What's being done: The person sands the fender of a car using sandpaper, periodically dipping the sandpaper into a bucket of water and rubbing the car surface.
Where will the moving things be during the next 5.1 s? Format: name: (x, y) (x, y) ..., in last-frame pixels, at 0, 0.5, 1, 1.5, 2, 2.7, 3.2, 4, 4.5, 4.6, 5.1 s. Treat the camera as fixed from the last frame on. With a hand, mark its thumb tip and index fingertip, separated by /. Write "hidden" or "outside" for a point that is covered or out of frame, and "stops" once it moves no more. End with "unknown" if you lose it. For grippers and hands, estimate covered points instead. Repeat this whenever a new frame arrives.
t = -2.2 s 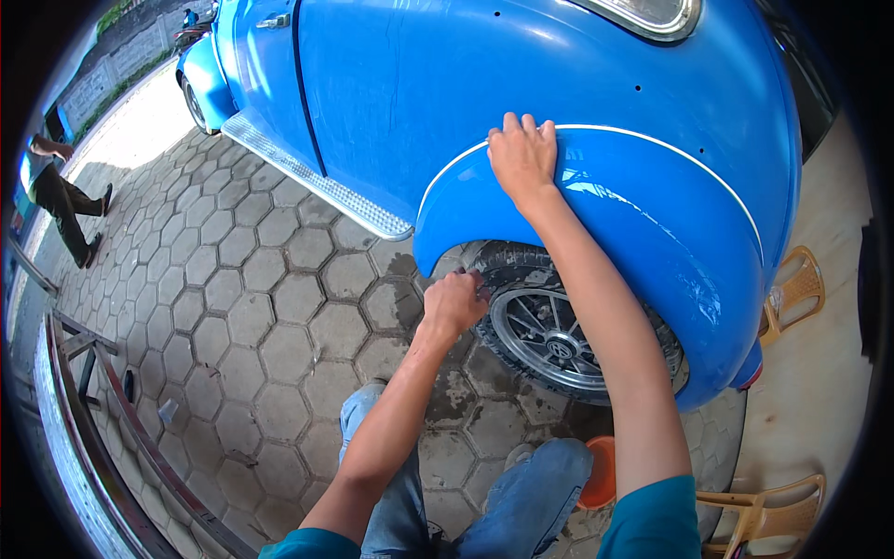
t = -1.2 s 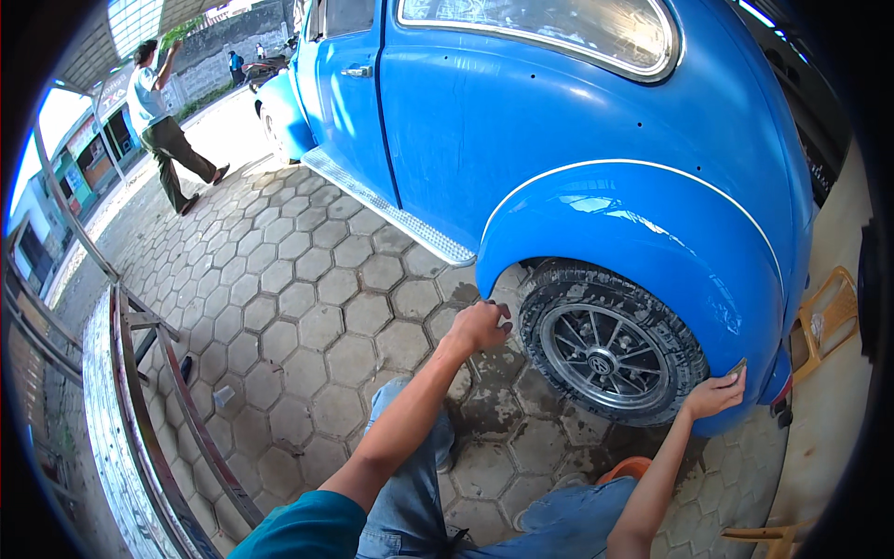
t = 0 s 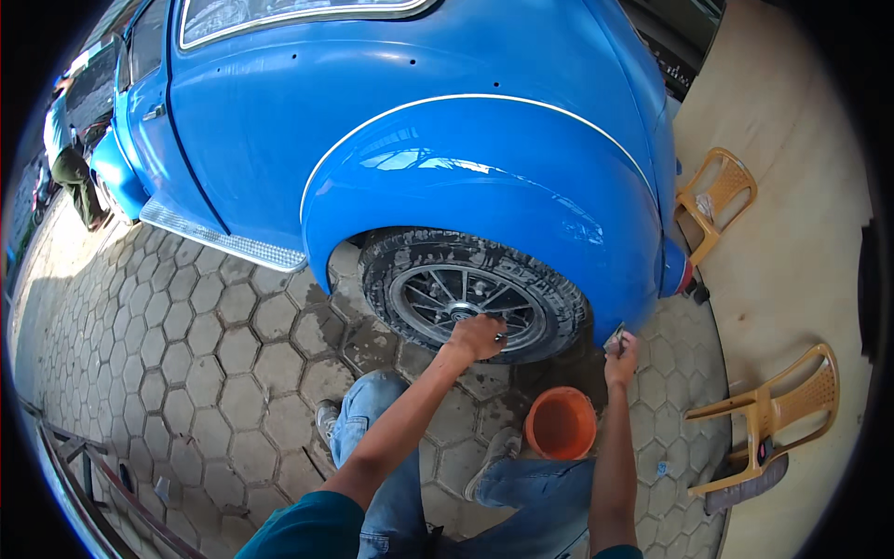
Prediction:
olive-grey sandpaper piece: (616, 340) (602, 231) (381, 132) (424, 147) (553, 182) (526, 179) (631, 320) (407, 131) (394, 167) (439, 148) (653, 288)
small dark abrasive piece: (499, 337) (442, 321) (356, 319) (386, 330) (430, 324) (439, 338) (446, 347) (371, 329) (371, 326) (376, 325) (403, 320)
left hand: (503, 343)/(502, 332) (445, 328)/(442, 315) (367, 334)/(363, 319) (393, 341)/(391, 327) (430, 337)/(426, 323) (452, 342)/(448, 328) (451, 355)/(449, 339) (379, 340)/(376, 323) (376, 336)/(372, 321) (397, 334)/(394, 320) (489, 333)/(485, 319)
right hand: (615, 337)/(623, 332) (593, 247)/(609, 229) (380, 155)/(385, 127) (429, 164)/(428, 140) (554, 201)/(562, 179) (544, 206)/(536, 180) (629, 321)/(641, 314) (420, 140)/(410, 122) (409, 182)/(397, 166) (460, 161)/(445, 141) (652, 289)/(660, 281)

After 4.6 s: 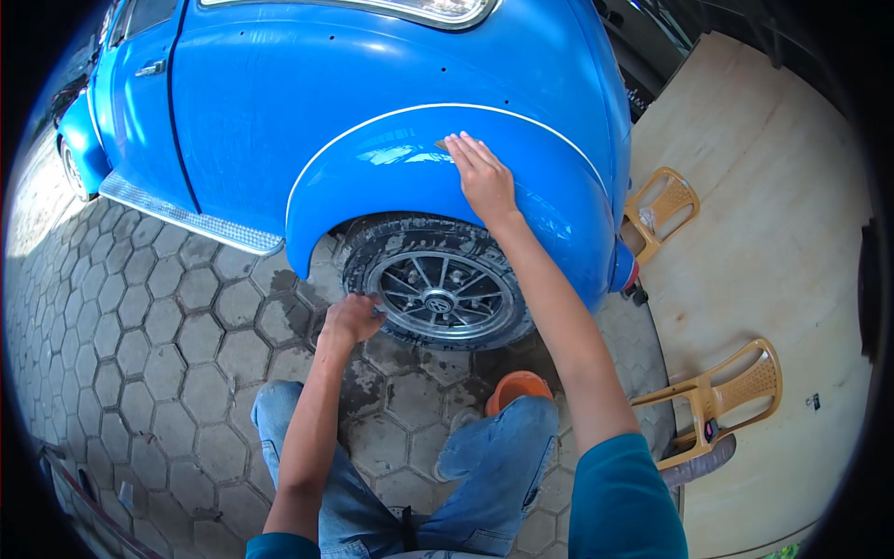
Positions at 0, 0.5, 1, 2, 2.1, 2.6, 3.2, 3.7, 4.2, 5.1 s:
olive-grey sandpaper piece: (444, 145) (606, 280) (575, 186) (555, 217) (578, 238) (585, 301) (587, 285) (446, 259) (408, 289) (460, 197)
small dark abrasive piece: (361, 307) (387, 302) (412, 297) (387, 291) (410, 296) hidden hidden (400, 288) (392, 289) hidden
left hand: (382, 315)/(377, 302) (464, 316)/(458, 304) (415, 303)/(409, 291) (398, 296)/(393, 287) (419, 301)/(413, 291) (464, 339)/(458, 328) (424, 335)/(417, 321) (406, 297)/(407, 274) (408, 293)/(398, 265) (456, 195)/(448, 201)
right hand: (461, 159)/(451, 140) (605, 281)/(612, 274) (579, 194)/(580, 180) (539, 241)/(560, 218) (556, 254)/(581, 239) (574, 306)/(590, 301) (583, 286)/(598, 273) (455, 261)/(446, 247) (407, 303)/(413, 280) (470, 275)/(468, 271)

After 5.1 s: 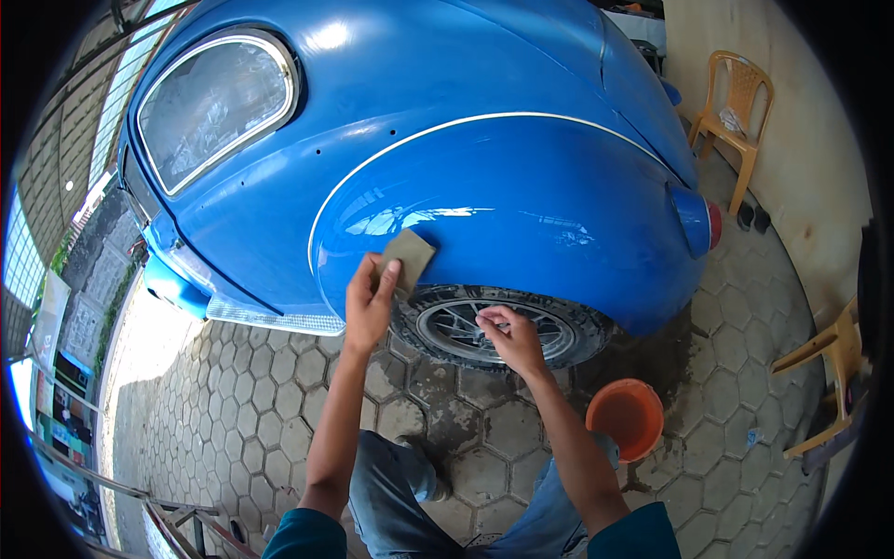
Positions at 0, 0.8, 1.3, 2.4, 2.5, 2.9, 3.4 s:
olive-grey sandpaper piece: (407, 260) (473, 140) (426, 147) (443, 134) (443, 135) (421, 147) (456, 151)
small dark abrasive piece: hidden (490, 339) (483, 352) (485, 359) hidden hidden hidden
left hand: (396, 264)/(397, 270) (482, 184)/(471, 141) (441, 179)/(424, 148) (507, 162)/(494, 108) (485, 151)/(475, 109) (456, 162)/(442, 136) (489, 179)/(477, 144)
right hand: (480, 319)/(485, 309) (479, 359)/(486, 342) (476, 364)/(482, 349) (476, 378)/(481, 360) (473, 381)/(477, 361) (532, 342)/(538, 325) (531, 346)/(537, 345)

